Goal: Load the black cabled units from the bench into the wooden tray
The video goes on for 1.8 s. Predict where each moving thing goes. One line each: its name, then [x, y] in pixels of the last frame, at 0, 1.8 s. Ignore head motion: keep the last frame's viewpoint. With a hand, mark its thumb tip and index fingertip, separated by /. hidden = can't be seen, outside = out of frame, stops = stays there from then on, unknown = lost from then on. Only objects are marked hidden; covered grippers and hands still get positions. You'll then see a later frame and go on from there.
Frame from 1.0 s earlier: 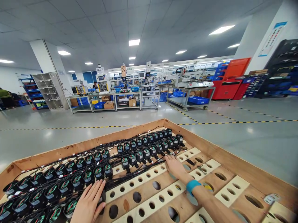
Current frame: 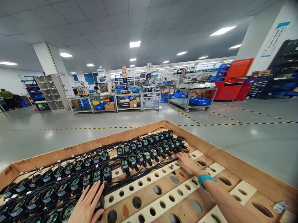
right hand: [179, 159]/[175, 158] [185, 162]/[174, 156]

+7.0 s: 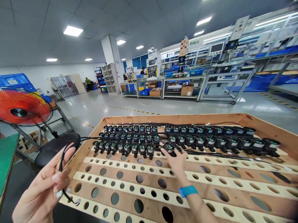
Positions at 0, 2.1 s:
left hand: [60, 177]/[65, 148] [80, 152]/[85, 134]

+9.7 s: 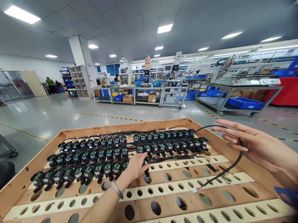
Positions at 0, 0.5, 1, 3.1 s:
left hand: [148, 165]/[147, 154] [158, 175]/[156, 157] [82, 143]/[91, 147] [9, 188]/[11, 196]
right hand: [222, 130]/[215, 122] [207, 131]/[196, 128] [124, 126]/[124, 126] unknown

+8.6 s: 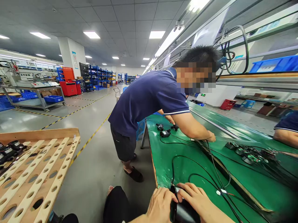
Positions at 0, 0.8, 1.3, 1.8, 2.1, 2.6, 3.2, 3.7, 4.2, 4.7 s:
black cabled pump unit: [177, 193] [217, 190] [113, 172] [35, 158] outside outside outside outside outside outside
black cabled pump unit: [184, 213] outside [109, 194] [35, 174] outside outside outside outside outside outside
left hand: outside/[176, 202] outside/[187, 177] unknown
right hand: outside/[177, 200] outside/[212, 209] unknown

